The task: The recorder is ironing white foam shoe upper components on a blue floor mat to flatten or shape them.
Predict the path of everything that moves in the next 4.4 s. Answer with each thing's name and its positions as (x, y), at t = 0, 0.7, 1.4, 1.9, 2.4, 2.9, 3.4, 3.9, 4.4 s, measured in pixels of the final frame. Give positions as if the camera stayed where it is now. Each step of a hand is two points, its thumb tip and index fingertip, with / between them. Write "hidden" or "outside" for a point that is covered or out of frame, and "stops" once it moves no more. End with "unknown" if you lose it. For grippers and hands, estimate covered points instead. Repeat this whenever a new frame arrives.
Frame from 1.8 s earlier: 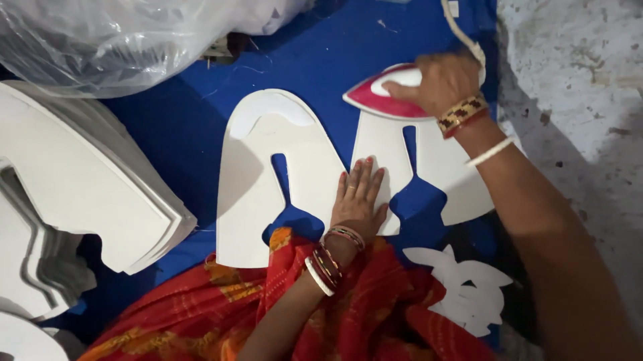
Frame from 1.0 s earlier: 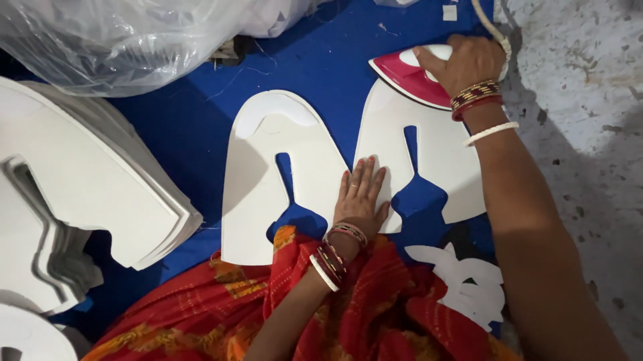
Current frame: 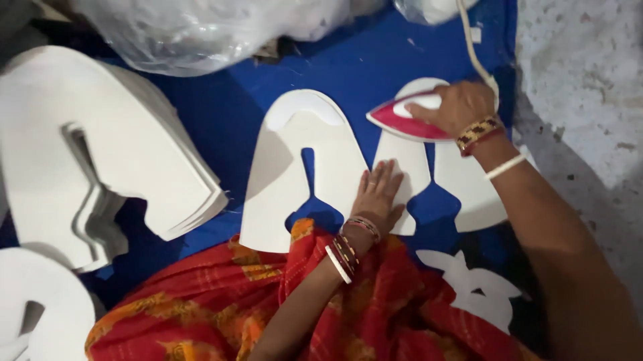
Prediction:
pink and white electric iron: (424, 113) (292, 115) (318, 108) stops
white U-shaped foam shoe upper: (447, 158) (447, 158) (468, 144) (178, 118) (123, 145) (122, 161) stops
white U-shaped foam shoe upper: (50, 309) (50, 309) (50, 309) (50, 309) (59, 347) outside (434, 159) (439, 171) (439, 171)
left hand: (402, 205)/(400, 172) (326, 250)/(332, 237) (320, 246)/(328, 229) (111, 347)/(54, 354) (127, 320)/(48, 329) outside (327, 252)/(317, 220) (357, 242)/(360, 220) (377, 239)/(380, 215)
right hand: (409, 108)/(439, 93) (269, 113)/(292, 87) (505, 152)/(523, 154) (249, 97)/(238, 94) (171, 131)/(174, 117) outside/(132, 355) (473, 188)/(471, 164) (496, 204)/(510, 192) (458, 268)/(455, 261)

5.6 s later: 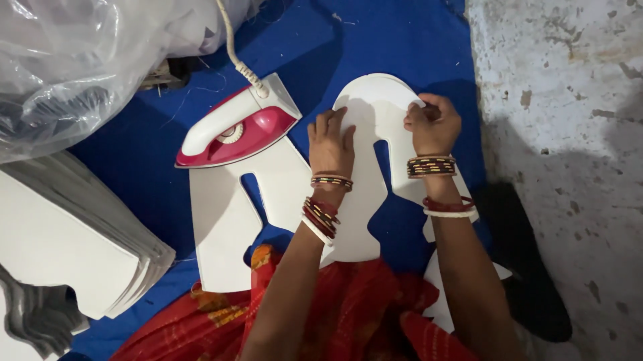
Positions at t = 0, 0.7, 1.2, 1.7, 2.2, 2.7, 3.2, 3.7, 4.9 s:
pink and white electric iron: (239, 125) (239, 125) (239, 125) (239, 125) (239, 125) (250, 129) (241, 138) (249, 133) (276, 115)
left hand: (352, 129)/(344, 108) (345, 121)/(339, 106) (345, 123)/(337, 107) (343, 130)/(335, 110) (263, 245)/(261, 225) (265, 254)/(239, 221) (262, 251)/(238, 220) (261, 252)/(238, 219) (268, 251)/(243, 220)
right hand: (412, 104)/(418, 97) (405, 101)/(412, 91) (400, 100)/(409, 86) (401, 97)/(410, 82) (405, 84)/(413, 64) (204, 144)/(230, 110) (190, 173)/(215, 132) (191, 171)/(218, 132) (349, 93)/(346, 82)

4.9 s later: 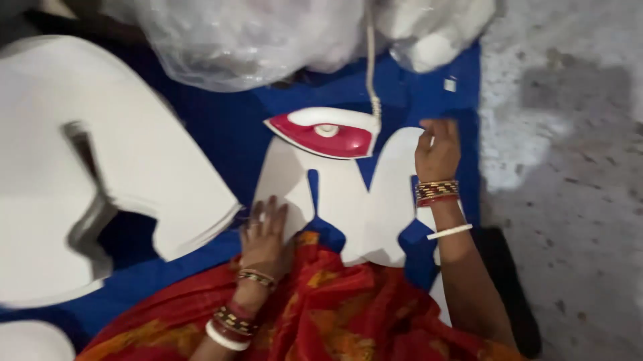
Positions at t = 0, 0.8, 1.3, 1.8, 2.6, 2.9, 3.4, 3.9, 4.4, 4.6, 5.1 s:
pink and white electric iron: (325, 132) (325, 132) (325, 132) (325, 132) (357, 115) (350, 132) (348, 131) (330, 145) (329, 145) (329, 146) (349, 129)
right hand: (421, 130)/(418, 124) (400, 162)/(418, 136) (400, 164)/(416, 134) (397, 155)/(415, 133) (317, 105)/(349, 100) (311, 127)/(347, 114) (308, 124)/(341, 112) (288, 152)/(320, 128) (287, 155)/(318, 128) (288, 149)/(319, 125) (311, 126)/(345, 116)

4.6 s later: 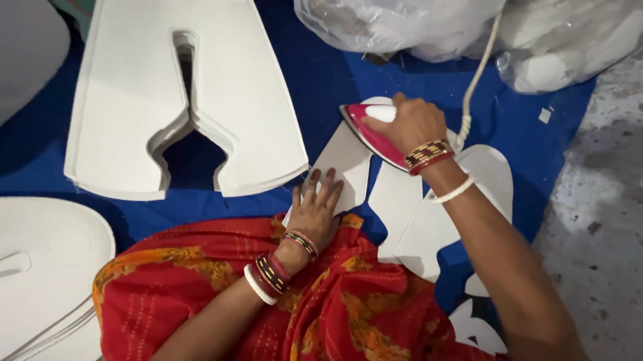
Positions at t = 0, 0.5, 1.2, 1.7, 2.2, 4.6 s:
pink and white electric iron: (392, 133) (418, 122) (503, 142) (505, 165) (509, 170) (492, 169)
white U-shaped foam shoe upper: (392, 183) (392, 183) (392, 183) (392, 183) (408, 180) (377, 107)
white U-shaped foam shoe upper: (42, 263) (42, 263) (42, 263) (42, 263) (42, 263) outside
left hand: (336, 219)/(339, 179) (335, 218)/(341, 180) (338, 218)/(342, 178) (339, 217)/(344, 176) (348, 190)/(339, 168) (81, 286)/(27, 265)
right hand: (364, 121)/(400, 107) (393, 105)/(429, 105) (535, 108)/(532, 126) (522, 144)/(523, 153) (544, 146)/(542, 153) (453, 139)/(440, 146)

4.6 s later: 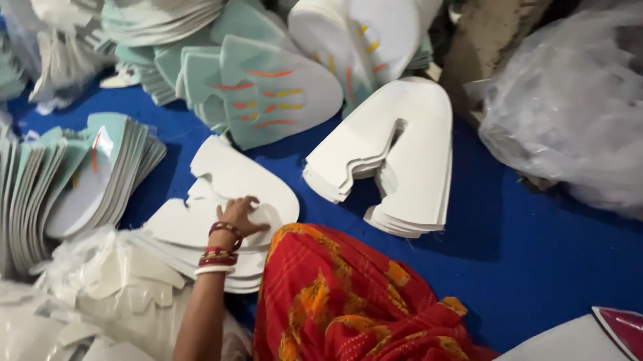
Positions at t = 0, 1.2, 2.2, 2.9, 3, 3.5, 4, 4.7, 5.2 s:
white U-shaped foam shoe upper: (221, 201) (523, 294) (516, 292) stops
small white crescent toe patch: hidden hidden hidden outside outside (545, 357) (546, 360) (536, 293) (540, 236)
left hand: (269, 230)/(258, 204) (469, 305)/(481, 265) (448, 304)/(455, 257) outside/(551, 358) (540, 357)/(546, 354) (520, 352)/(532, 352) outside/(539, 360) (513, 310)/(518, 278) (493, 246)/(504, 223)
right hand: (640, 327)/(615, 328) (520, 331)/(547, 329) outside outside outside outside outside (513, 333)/(537, 322) (560, 268)/(564, 265)

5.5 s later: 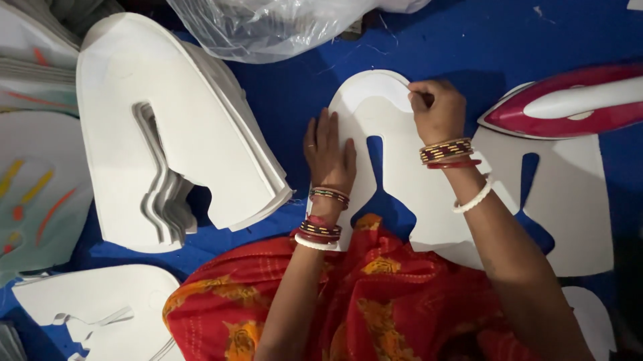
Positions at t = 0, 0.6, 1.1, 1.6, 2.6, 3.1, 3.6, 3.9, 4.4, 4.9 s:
pink and white electric iron: (571, 103) (571, 103) (554, 103) (544, 97) (565, 82) (578, 84) (587, 91) (582, 90) (630, 41) (576, 65)
white U-shaped foam shoe upper: (556, 183) (556, 183) (556, 183) (556, 183) (556, 183) (556, 183) (556, 183) (556, 183) (548, 157) (547, 150)
small white crescent toe patch: hidden hidden hidden hidden hidden (504, 113) (516, 100) (524, 91) (537, 77) (494, 83)
left hand: (349, 141)/(334, 115) (345, 142)/(329, 116) (469, 208)/(476, 173) (477, 218)/(485, 183) (478, 220)/(486, 183) (477, 220)/(485, 185) (478, 219)/(486, 182) (482, 216)/(493, 179) (480, 135)/(471, 122) (474, 154)/(462, 123)
right hand: (410, 94)/(412, 87) (404, 95)/(404, 91) (547, 80)/(576, 85) (527, 76)/(561, 77) (579, 41)/(594, 56) (605, 43)/(615, 58) (612, 54)/(627, 71) (612, 51)/(620, 68) outside (608, 12)/(618, 42)

